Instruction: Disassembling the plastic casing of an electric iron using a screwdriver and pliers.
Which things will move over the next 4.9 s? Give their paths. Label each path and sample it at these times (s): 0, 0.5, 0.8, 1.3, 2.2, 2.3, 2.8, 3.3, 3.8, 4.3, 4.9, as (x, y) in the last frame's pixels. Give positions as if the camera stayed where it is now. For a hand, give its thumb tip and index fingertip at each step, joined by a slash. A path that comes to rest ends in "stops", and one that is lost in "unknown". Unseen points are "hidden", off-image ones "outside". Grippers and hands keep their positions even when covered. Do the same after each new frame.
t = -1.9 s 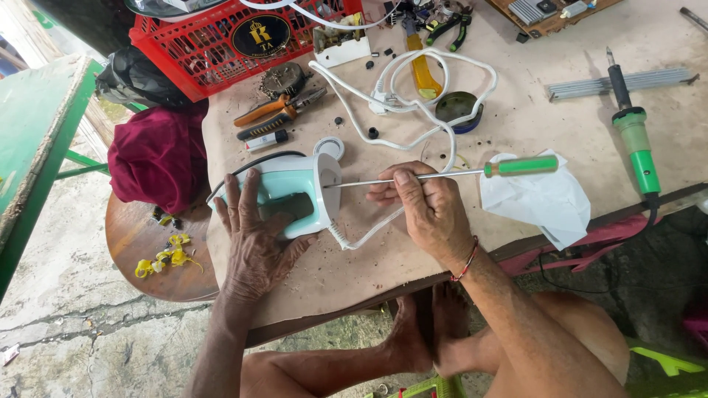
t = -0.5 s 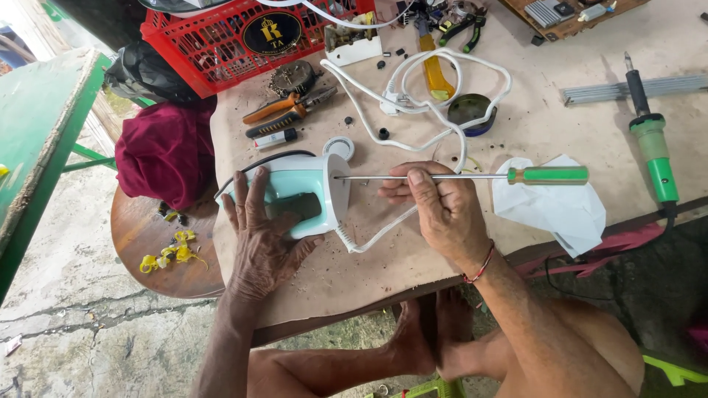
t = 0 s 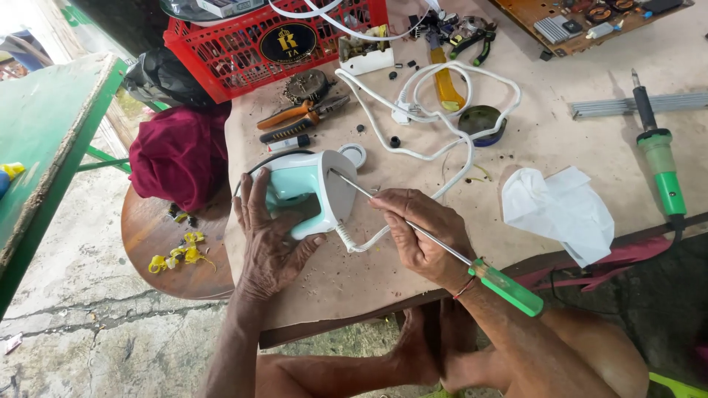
teal and white electric iron: (301, 193) (301, 194) (301, 196) (301, 197) (298, 192) (297, 194) (293, 206) (285, 204) (317, 211) (326, 232) (334, 226)
white plastic iron handle cover: (332, 199) (332, 200) (337, 201) (336, 202) (333, 199) (331, 202) (326, 229) (310, 222) (307, 175) (323, 188) (329, 190)
long green-handled screwdriver: (442, 245) (427, 260) (472, 148) (420, 89) (401, 87) (357, 83) (378, 65) (404, 42) (532, 157) (503, 197) (480, 237)
left hand: (329, 240)/(313, 218) (327, 239)/(313, 214) (331, 246)/(316, 221) (330, 244)/(314, 220) (326, 236)/(313, 210) (320, 240)/(310, 210) (321, 253)/(302, 234) (294, 250)/(291, 220) (309, 176)/(290, 205) (333, 183)/(302, 218) (359, 214)/(321, 179)
right hand: (388, 214)/(373, 202) (389, 222)/(371, 207) (367, 170)/(353, 171) (358, 140)/(348, 157) (412, 144)/(394, 151) (398, 148)/(389, 151) (365, 186)/(368, 185) (410, 85)/(399, 90) (529, 236)/(509, 223) (505, 269)/(488, 253) (471, 263)/(462, 247)

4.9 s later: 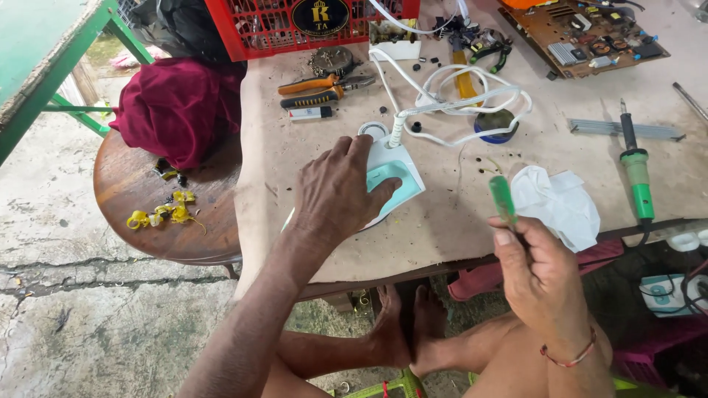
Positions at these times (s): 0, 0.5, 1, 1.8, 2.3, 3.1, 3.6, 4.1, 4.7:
teal and white electric iron: (376, 190) (350, 199) (365, 199) (359, 190) (357, 192) (349, 191) (366, 194) (383, 204) (389, 205)
white plastic iron handle cover: (378, 155) (363, 165) (377, 174) (373, 173) (370, 175) (364, 173) (380, 174) (388, 184) (389, 175)
long green-handled screwdriver: (509, 216) (441, 161) (453, 169) stops
left hand: (400, 182)/(368, 144) (308, 148)/(322, 143) (335, 188)/(344, 172) (401, 250)/(386, 190) (396, 245)/(383, 195) (404, 247)/(385, 194) (377, 229)/(363, 202) (390, 206)/(392, 171) (399, 193)/(392, 166)
right hand: (501, 236)/(490, 223) (442, 170)/(443, 157) (407, 204)/(413, 160) (389, 242)/(414, 166) (390, 241)/(413, 169) (400, 229)/(405, 157) (500, 175)/(490, 156) (476, 192)/(459, 170) outside

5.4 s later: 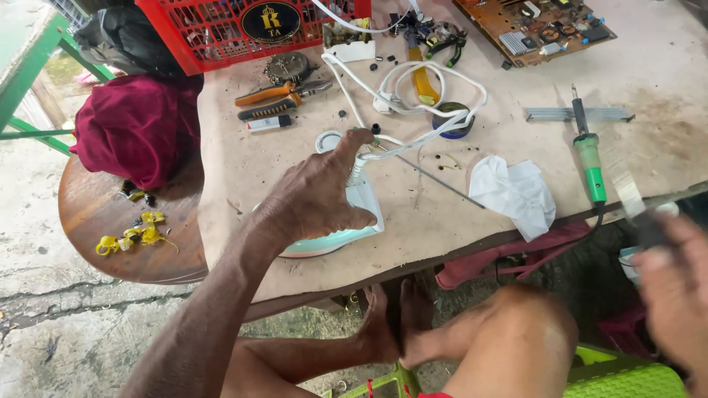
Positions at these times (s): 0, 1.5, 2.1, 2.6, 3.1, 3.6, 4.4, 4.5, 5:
white plastic iron handle cover: (357, 193) (330, 184) (332, 180) (331, 178) (340, 179) (357, 180) stops
black-handled flat screwdriver: (639, 216) (402, 293) (405, 265) (445, 214) (434, 265) (415, 283) (439, 256) (447, 245) (427, 238)
left hand: (367, 225)/(370, 143) (335, 203)/(338, 163) (335, 199)/(329, 167) (336, 198)/(326, 163) (353, 192)/(329, 168) (375, 189)/(350, 150) (382, 189)/(338, 167) stops
right hand: (652, 256)/(652, 220) (427, 322)/(421, 283) (429, 298)/(430, 258) (476, 240)/(454, 195) (463, 286)/(455, 264) (426, 310)/(433, 274) (458, 278)/(454, 248) (471, 266)/(463, 235) (443, 260)/(431, 230)

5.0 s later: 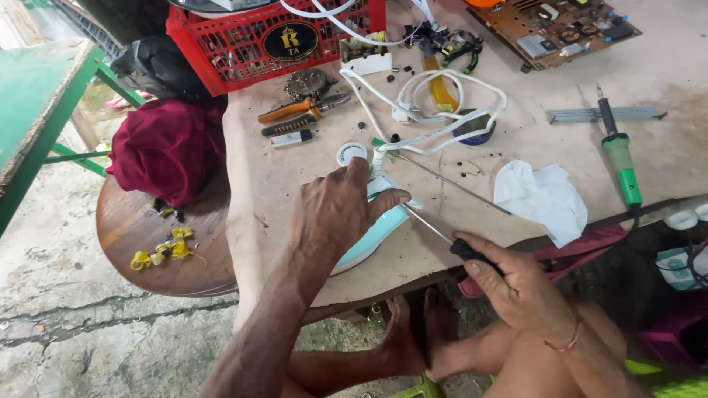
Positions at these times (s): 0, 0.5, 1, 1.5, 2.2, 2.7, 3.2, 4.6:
teal and white electric iron: (363, 232) (369, 232) (359, 238) (360, 240) (363, 238) (364, 236) (368, 234) (348, 235)
white plastic iron handle cover: (378, 186) (381, 187) (377, 189) (375, 192) (375, 195) (377, 196) (377, 195) (355, 196)
black-handled flat screwdriver: (454, 243) (442, 246) (447, 238) (442, 243) (497, 246) (482, 199) (474, 198) (445, 245)
left hand: (407, 196)/(358, 180) (410, 204)/(355, 186) (399, 208)/(356, 189) (393, 203)/(363, 186) (393, 206)/(363, 186) (392, 205)/(366, 175) (395, 208)/(367, 173) (355, 216)/(346, 187)
right hand: (470, 265)/(456, 236) (458, 273)/(448, 238) (461, 270)/(451, 226) (455, 275)/(449, 233) (525, 272)/(497, 225) (518, 211)/(480, 184) (509, 213)/(468, 180) (466, 272)/(450, 234)

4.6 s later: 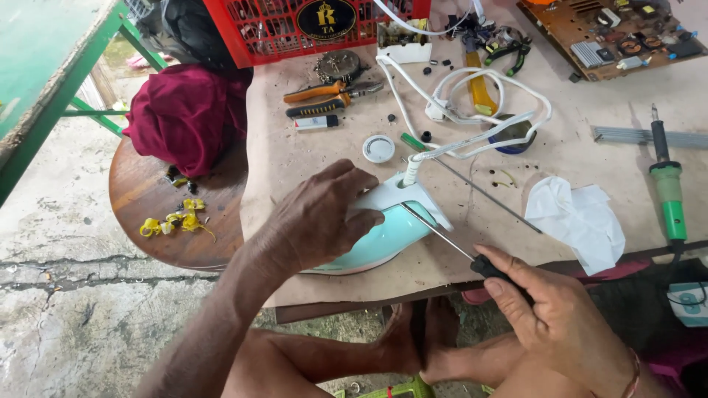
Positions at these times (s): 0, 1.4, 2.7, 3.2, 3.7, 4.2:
teal and white electric iron: (371, 235) (377, 236) (369, 241) (369, 238) (378, 237) (393, 247)
white plastic iron handle cover: (383, 196) (382, 197) (378, 196) (376, 195) (374, 204) (386, 221)
black-handled flat screwdriver: (470, 258) (499, 258) (449, 271) (432, 275) (482, 230) (503, 255)
left hand: (381, 217)/(374, 185) (380, 216)/(362, 201) (381, 219)/(362, 196) (382, 217)/(360, 196) (373, 231)/(356, 201) (372, 244)/(364, 217)
right hand: (491, 289)/(477, 246) (528, 291)/(501, 240) (456, 302)/(453, 261) (432, 304)/(441, 268) (507, 255)/(479, 216) (530, 286)/(501, 239)

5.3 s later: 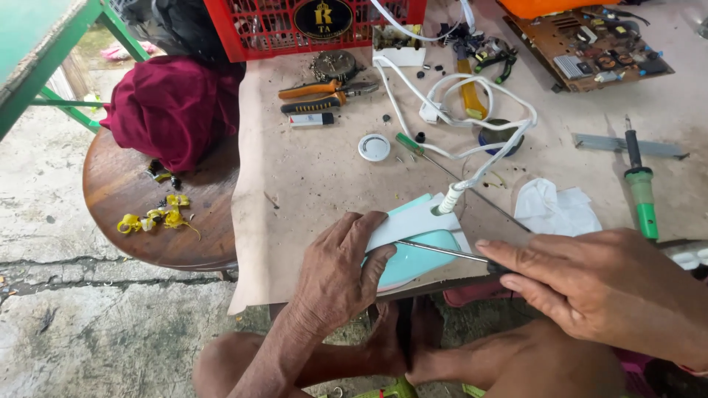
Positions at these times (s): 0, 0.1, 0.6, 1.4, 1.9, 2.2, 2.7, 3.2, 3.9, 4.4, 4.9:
teal and white electric iron: (407, 250) (408, 252) (409, 253) (390, 261) (398, 259) (398, 259) (398, 259) (398, 259) (357, 233) stops
white plastic iron handle cover: (405, 224) (403, 228) (402, 230) (387, 209) (429, 177) (421, 174) (435, 181) (421, 184) (463, 141) stops
black-handled flat screwdriver: (486, 261) (486, 264) (472, 280) (472, 281) (556, 306) (556, 322) (490, 189) (473, 167) (593, 141) (497, 177) (497, 177)
left hand: (391, 249)/(381, 217) (393, 251)/(384, 217) (394, 255)/(384, 222) (371, 234)/(355, 215) (422, 192)/(406, 184) (418, 193)/(407, 174) (451, 204)/(430, 165) (409, 246)/(373, 222) (310, 248)/(316, 203) stops
right hand: (518, 290)/(479, 239) (519, 295)/(483, 242) (489, 305)/(475, 264) (491, 306)/(482, 262) (563, 337)/(569, 299) (542, 349)/(548, 318) (476, 213)/(491, 183) (475, 195)/(464, 160) (573, 174)/(581, 150) (518, 126)/(509, 120) (467, 134)/(497, 115)

